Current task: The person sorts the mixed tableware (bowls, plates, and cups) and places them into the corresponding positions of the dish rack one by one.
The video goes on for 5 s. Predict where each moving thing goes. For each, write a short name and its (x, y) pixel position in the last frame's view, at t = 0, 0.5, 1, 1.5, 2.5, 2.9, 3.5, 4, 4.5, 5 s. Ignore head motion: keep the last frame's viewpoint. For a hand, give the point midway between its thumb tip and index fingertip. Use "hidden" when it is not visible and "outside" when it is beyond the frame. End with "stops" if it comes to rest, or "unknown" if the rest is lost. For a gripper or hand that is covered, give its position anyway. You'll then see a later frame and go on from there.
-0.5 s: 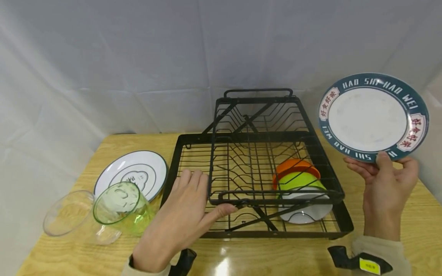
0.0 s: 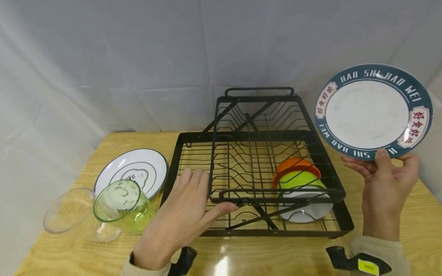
white plate with teal lettered rim: (372, 113) (370, 108) (367, 104) (364, 102) (343, 108) (326, 115) (295, 135) (289, 146) (285, 151) (281, 148)
right hand: (375, 143) (375, 141) (377, 138) (374, 138) (365, 139) (354, 142) (336, 145) (333, 146) (329, 146) (323, 147)

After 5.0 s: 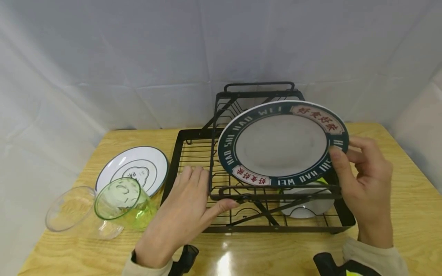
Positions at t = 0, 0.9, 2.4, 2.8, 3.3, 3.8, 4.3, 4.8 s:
left hand: (216, 190) (216, 189) (167, 226) (133, 229) (132, 223) (133, 216) (138, 218) (141, 215)
right hand: (324, 143) (319, 144) (339, 224) (323, 219) (325, 221) (323, 218) (318, 216) (317, 214)

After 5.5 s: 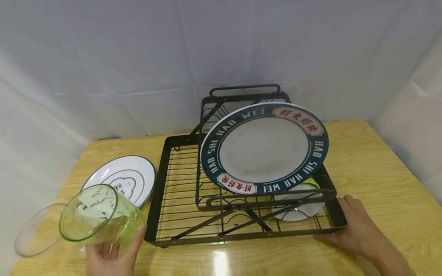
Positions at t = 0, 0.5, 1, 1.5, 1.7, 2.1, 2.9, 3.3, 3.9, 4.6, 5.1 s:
green translucent cup: (104, 217) (111, 206) (120, 189) (132, 184) (131, 183) (130, 182) (137, 179) (134, 179) stops
left hand: (125, 219) (127, 213) (136, 201) (147, 198) (146, 196) (145, 195) (148, 191) (146, 192) (140, 191) stops

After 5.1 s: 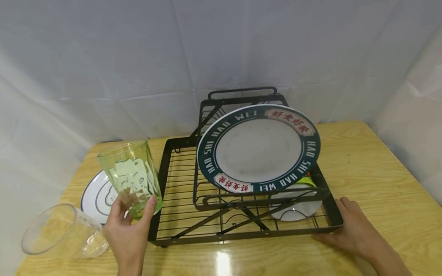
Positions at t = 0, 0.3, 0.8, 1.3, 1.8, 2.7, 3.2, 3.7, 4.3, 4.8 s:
green translucent cup: (133, 179) (134, 178) (133, 178) (133, 179) (136, 179) (156, 178) (156, 180) (162, 177) (163, 174) (163, 168)
left hand: (142, 191) (141, 190) (140, 190) (140, 191) (141, 190) (140, 190) (138, 187) (143, 182) (145, 178) (150, 170)

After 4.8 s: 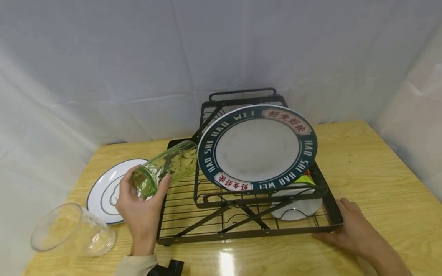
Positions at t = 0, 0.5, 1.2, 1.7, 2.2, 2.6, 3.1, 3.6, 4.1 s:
green translucent cup: (166, 168) (166, 168) (176, 164) (180, 166) (184, 161) stops
left hand: (153, 170) (154, 165) (170, 155) (175, 156) (179, 155) (179, 163) stops

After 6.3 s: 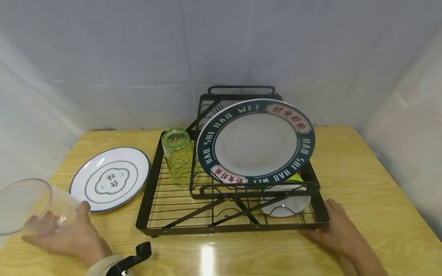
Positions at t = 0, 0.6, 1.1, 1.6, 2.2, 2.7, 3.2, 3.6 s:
clear colorless cup: (36, 208) (83, 177) (120, 177) (129, 177) (133, 175) (141, 171) (127, 167) (120, 165)
left hand: (53, 202) (109, 181) (139, 182) (144, 184) (145, 184) (134, 178) (127, 173) (105, 166)

